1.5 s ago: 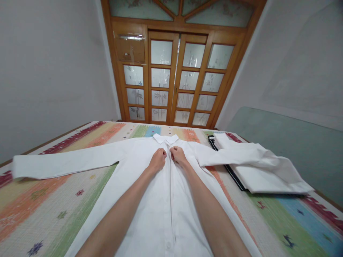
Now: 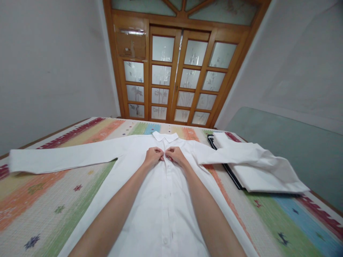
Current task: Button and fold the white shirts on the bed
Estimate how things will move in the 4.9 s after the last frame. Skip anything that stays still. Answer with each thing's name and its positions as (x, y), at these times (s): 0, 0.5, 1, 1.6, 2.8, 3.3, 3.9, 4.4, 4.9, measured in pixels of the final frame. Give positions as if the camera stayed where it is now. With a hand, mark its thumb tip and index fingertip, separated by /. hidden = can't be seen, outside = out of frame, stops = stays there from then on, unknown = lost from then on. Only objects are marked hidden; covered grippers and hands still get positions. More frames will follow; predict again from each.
left hand: (164, 153)/(163, 153) (163, 154)/(164, 156) (162, 154)/(163, 156) (162, 153)/(161, 155) (166, 153)/(164, 155) (165, 154)/(164, 154) (164, 153)/(163, 154) (154, 150)/(151, 145) (149, 149)/(146, 143)
right hand: (166, 153)/(166, 155) (166, 154)/(165, 155) (165, 155)/(165, 156) (169, 150)/(167, 154) (168, 148)/(163, 143) (167, 146)/(163, 142) (169, 145)/(168, 144) (177, 148)/(184, 143) (182, 147)/(185, 143)

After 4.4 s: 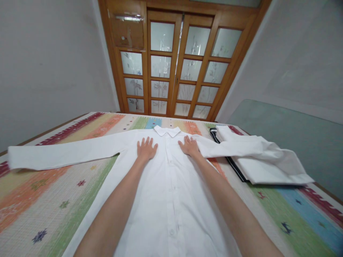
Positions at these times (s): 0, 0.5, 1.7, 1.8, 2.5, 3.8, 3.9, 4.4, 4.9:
left hand: (156, 145)/(153, 140) (150, 143)/(147, 138) (154, 143)/(145, 134) (152, 140)/(144, 133) (147, 137)/(143, 135) (143, 139)/(141, 139) (143, 142)/(140, 139) (143, 155)/(144, 151) (162, 162)/(164, 162)
right hand: (179, 142)/(186, 137) (184, 141)/(187, 137) (190, 136)/(190, 134) (192, 136)/(191, 137) (192, 137)/(193, 140) (195, 154)/(198, 149) (195, 151)/(199, 146) (193, 147)/(192, 147) unknown

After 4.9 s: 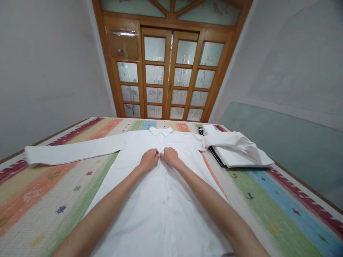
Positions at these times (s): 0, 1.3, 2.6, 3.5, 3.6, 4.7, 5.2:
left hand: (157, 155)/(159, 155) (162, 156)/(159, 159) (161, 156)/(161, 159) (162, 156)/(160, 159) (162, 156)/(160, 159) (160, 178)/(163, 179) (162, 176)/(163, 178)

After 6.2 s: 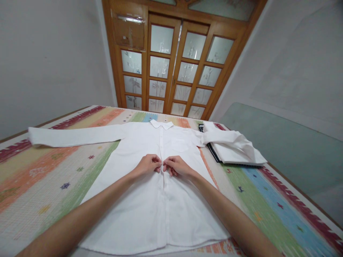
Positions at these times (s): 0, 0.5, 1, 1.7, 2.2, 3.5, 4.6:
left hand: (162, 164)/(162, 165) (161, 163)/(161, 166) (161, 165)/(160, 168) (159, 178)/(161, 177) (156, 190)/(161, 191) (163, 188)/(159, 187) (159, 191)/(155, 196)
right hand: (164, 163)/(164, 166) (162, 166)/(163, 165) (162, 165)/(163, 166) (164, 175)/(164, 178) (166, 187)/(167, 188) (162, 189)/(163, 191) (164, 188)/(163, 190)

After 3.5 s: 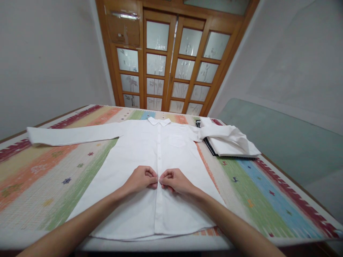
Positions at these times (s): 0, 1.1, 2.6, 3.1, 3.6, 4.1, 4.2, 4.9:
left hand: (160, 180)/(157, 179) (157, 183)/(154, 187) (110, 137)/(108, 135) unknown
right hand: (159, 181)/(161, 183) (162, 181)/(161, 182) (148, 152)/(148, 144) unknown

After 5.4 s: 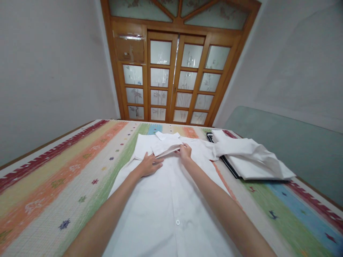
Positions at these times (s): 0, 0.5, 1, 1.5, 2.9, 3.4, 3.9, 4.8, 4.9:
left hand: (161, 165)/(164, 160) (155, 161)/(157, 152) (149, 158)/(151, 152) (132, 156)/(138, 147) (144, 139)/(145, 141) (141, 135)/(140, 137) (134, 136)/(134, 137) (139, 135)/(141, 134) (146, 137)/(145, 136)
right hand: (179, 145)/(179, 142) (183, 148)/(185, 145) (196, 145)/(194, 143) (189, 156)/(184, 151) (203, 149)/(204, 146) (203, 148)/(205, 147) (203, 148)/(206, 146) (194, 149)/(191, 143) (189, 149)/(187, 143)

